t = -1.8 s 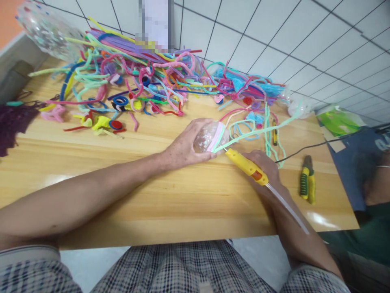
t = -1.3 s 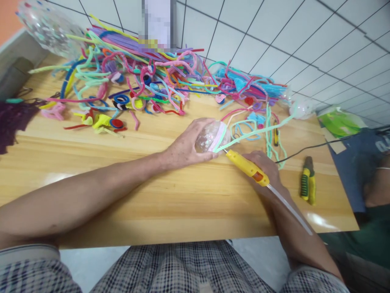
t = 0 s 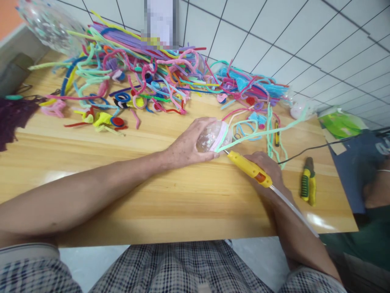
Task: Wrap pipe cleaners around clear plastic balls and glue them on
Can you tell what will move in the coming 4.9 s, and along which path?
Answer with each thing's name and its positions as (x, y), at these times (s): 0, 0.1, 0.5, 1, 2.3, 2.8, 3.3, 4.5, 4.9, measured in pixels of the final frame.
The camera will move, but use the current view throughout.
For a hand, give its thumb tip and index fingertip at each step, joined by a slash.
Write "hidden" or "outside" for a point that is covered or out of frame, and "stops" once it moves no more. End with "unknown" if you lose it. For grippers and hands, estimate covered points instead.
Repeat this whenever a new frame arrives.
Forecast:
yellow hot glue gun: (250, 168) (250, 168) (247, 170) (250, 168) (251, 169) hidden hidden (309, 137) (309, 137)
yellow and green pliers: (308, 181) (308, 181) (308, 181) (308, 181) (308, 181) (308, 181) hidden (313, 184) (326, 186)
mint green pipe cleaners: (259, 134) (259, 134) (258, 134) (258, 131) (257, 131) (256, 129) (252, 128) (253, 126) (255, 128)

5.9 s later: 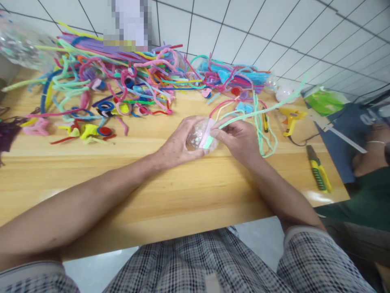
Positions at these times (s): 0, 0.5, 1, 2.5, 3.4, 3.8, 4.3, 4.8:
mint green pipe cleaners: (255, 113) (253, 113) (255, 112) (258, 109) (258, 110) (260, 110) (257, 107) (255, 105)
left hand: (205, 152)/(207, 120) (206, 153)/(207, 120) (207, 152)/(206, 121) (206, 150)/(203, 122) (207, 152)/(201, 124) stops

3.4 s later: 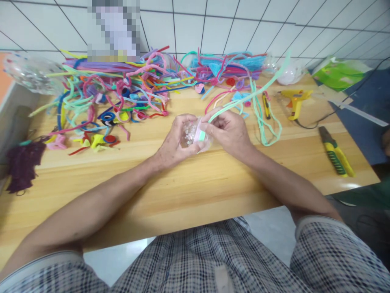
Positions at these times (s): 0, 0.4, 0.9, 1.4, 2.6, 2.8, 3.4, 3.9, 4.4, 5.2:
mint green pipe cleaners: (247, 98) (249, 97) (245, 95) (242, 92) (235, 92) (224, 99) (221, 100) (223, 97) (220, 96) (220, 99)

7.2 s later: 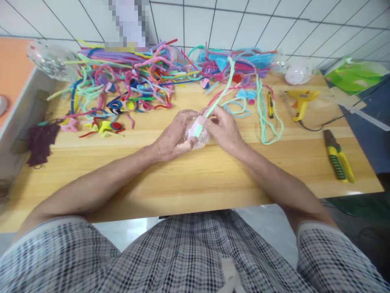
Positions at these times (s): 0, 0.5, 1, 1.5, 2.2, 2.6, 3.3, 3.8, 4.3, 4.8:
mint green pipe cleaners: (224, 93) (227, 94) (227, 97) (229, 98) (231, 97) (231, 98) (232, 98) (234, 101) (234, 99) (226, 92)
right hand: (195, 118)/(201, 118) (200, 115)/(205, 117) (199, 117)/(203, 119) (202, 117)/(204, 116) (204, 114)/(205, 116) (205, 114)/(205, 116) (204, 116)/(204, 116) (206, 115)/(207, 119) (204, 118)/(205, 120) (201, 118)/(202, 122)

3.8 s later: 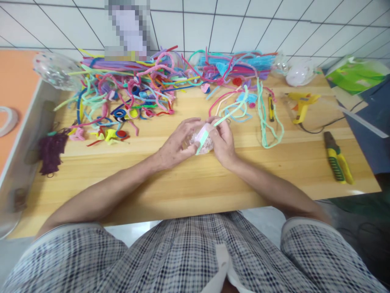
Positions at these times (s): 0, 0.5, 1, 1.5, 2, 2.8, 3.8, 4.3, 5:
clear plastic ball with pipe cleaner bands: (203, 138) (202, 138) (197, 136) (195, 137) (196, 136) (195, 134) (196, 134) (194, 129) (198, 130)
yellow hot glue gun: (303, 103) (303, 103) (303, 103) (303, 103) (303, 103) (303, 103) (304, 100) (305, 96) (231, 139)
mint green pipe cleaners: (235, 110) (235, 109) (227, 103) (227, 105) (228, 102) (229, 103) (245, 135) (235, 115) (223, 97)
left hand: (199, 146)/(206, 124) (199, 148)/(203, 124) (200, 146)/(200, 122) (199, 147)/(201, 123) (202, 147)/(200, 120) (199, 146)/(195, 117) (200, 149)/(194, 121) (202, 147)/(191, 116) (199, 141)/(193, 114)
right hand: (207, 125)/(208, 126) (206, 127)/(207, 127) (204, 128)/(204, 130) (201, 130)/(202, 126) (200, 132)/(201, 128) (200, 136)/(201, 129) (289, 113)/(299, 114) (295, 106)/(306, 104) (234, 143)/(223, 134)

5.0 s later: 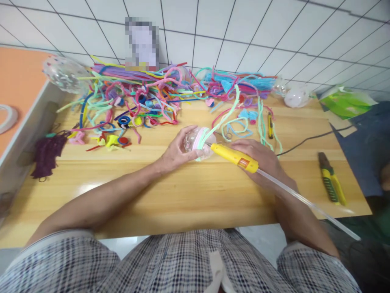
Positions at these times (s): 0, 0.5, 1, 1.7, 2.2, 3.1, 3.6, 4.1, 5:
yellow hot glue gun: (235, 158) (232, 169) (232, 169) (235, 167) (235, 167) (243, 166) stops
mint green pipe cleaners: (227, 115) (226, 116) (227, 116) (230, 118) (234, 122) (241, 123) (239, 121) (235, 122) (239, 119)
left hand: (201, 154)/(197, 127) (203, 157)/(200, 129) (202, 157)/(199, 129) (201, 158)/(200, 129) (204, 159)/(199, 128) (207, 159)/(201, 127) stops
right hand: (236, 159)/(226, 151) (234, 169)/(222, 158) (235, 166)/(228, 159) (236, 163)/(231, 159) (235, 164)/(230, 161) (239, 164)/(233, 160) stops

